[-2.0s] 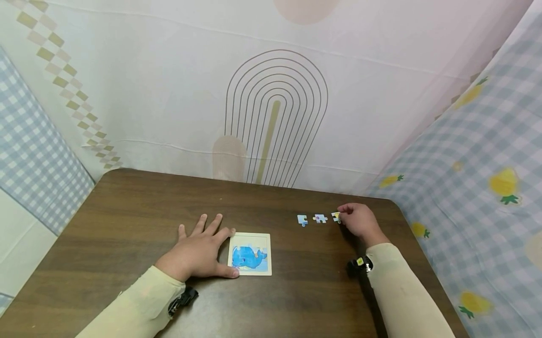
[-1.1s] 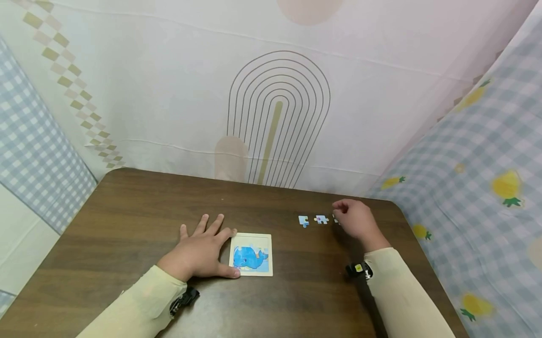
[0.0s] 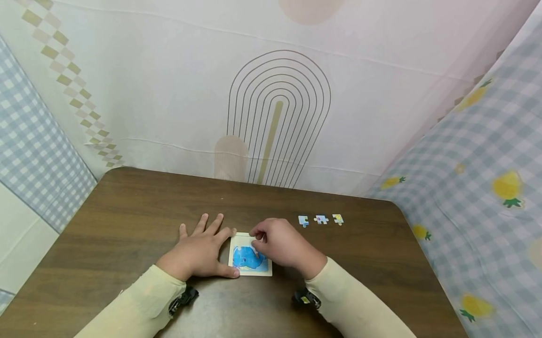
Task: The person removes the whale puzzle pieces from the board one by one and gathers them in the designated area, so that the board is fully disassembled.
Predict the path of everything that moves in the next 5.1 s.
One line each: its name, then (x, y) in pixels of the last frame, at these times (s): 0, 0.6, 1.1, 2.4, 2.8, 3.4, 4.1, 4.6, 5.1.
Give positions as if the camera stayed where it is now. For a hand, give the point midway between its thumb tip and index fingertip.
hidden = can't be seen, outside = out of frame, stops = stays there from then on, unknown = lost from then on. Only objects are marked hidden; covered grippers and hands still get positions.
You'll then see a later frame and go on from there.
blue whale-head puzzle piece: (239, 253) (239, 253) (238, 251) (239, 250) (238, 249) (238, 250) (263, 243) (300, 236) (305, 236)
right hand: (254, 239) (240, 246) (237, 248) (240, 250) (240, 251) (239, 251) (265, 238) (304, 233) (311, 234)

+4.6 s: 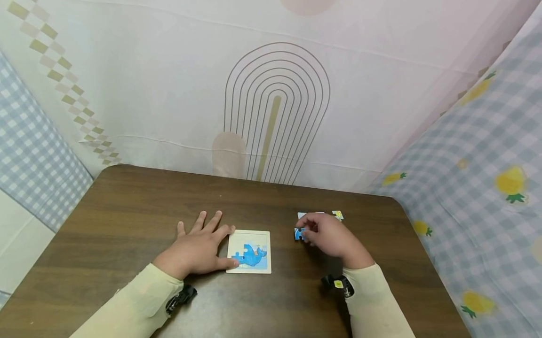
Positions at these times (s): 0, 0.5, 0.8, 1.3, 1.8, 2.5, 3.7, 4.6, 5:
right hand: (303, 230) (310, 231) (311, 231) (311, 230) (311, 229) (298, 227) (250, 248) stops

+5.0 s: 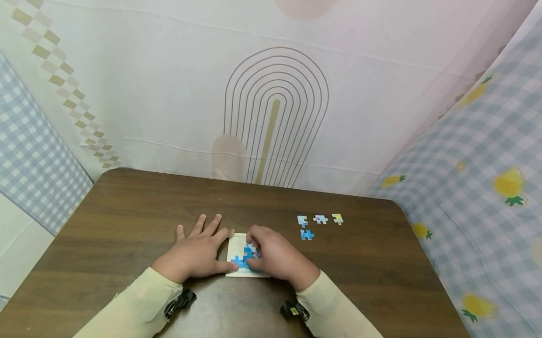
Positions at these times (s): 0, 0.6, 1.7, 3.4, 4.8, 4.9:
blue whale-back puzzle piece: (249, 252) (251, 251) (325, 224) (324, 234) stops
right hand: (250, 253) (253, 249) (329, 218) (327, 226) (258, 252) (259, 252)

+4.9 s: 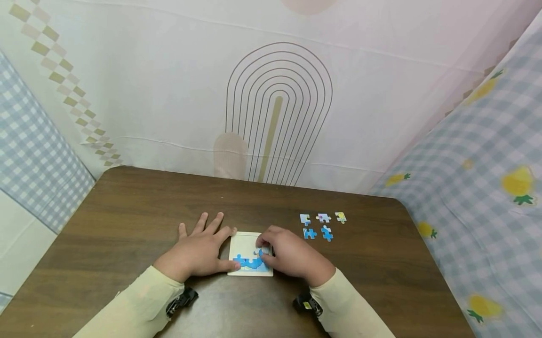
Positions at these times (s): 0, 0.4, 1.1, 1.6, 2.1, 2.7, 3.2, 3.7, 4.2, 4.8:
blue and white whale-tail puzzle piece: (262, 252) (262, 252) (262, 253) (306, 236) (337, 229) (344, 230) stops
right hand: (261, 251) (263, 254) (265, 252) (309, 232) (339, 225) (346, 225) (349, 223) (347, 222) (315, 219) (247, 254)

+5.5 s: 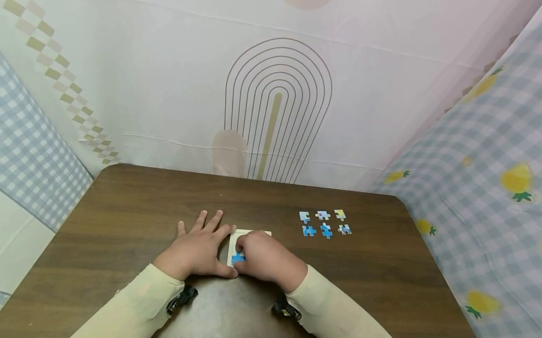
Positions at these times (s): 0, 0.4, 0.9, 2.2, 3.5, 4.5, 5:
blue whale-chin corner puzzle piece: (238, 259) (238, 258) (237, 260) (302, 252) (311, 249) stops
right hand: (241, 260) (241, 259) (244, 255) (305, 246) (312, 242) (258, 249) (249, 260)

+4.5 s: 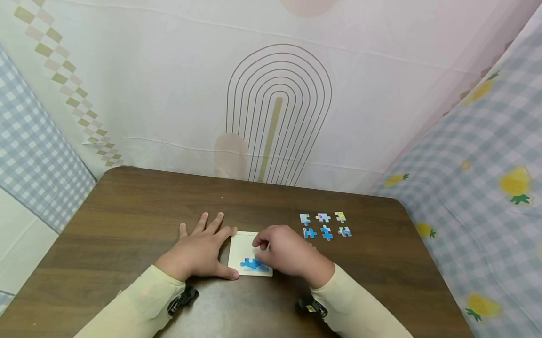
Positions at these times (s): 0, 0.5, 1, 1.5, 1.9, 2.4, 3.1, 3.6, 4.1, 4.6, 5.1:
blue whale-belly puzzle piece: (250, 265) (248, 263) (248, 263) (248, 263) (249, 264) (250, 263) (283, 250) (323, 243) (330, 249) stops
right hand: (259, 250) (250, 261) (250, 263) (251, 262) (251, 262) (255, 259) (287, 247) (326, 238) (333, 244) stops

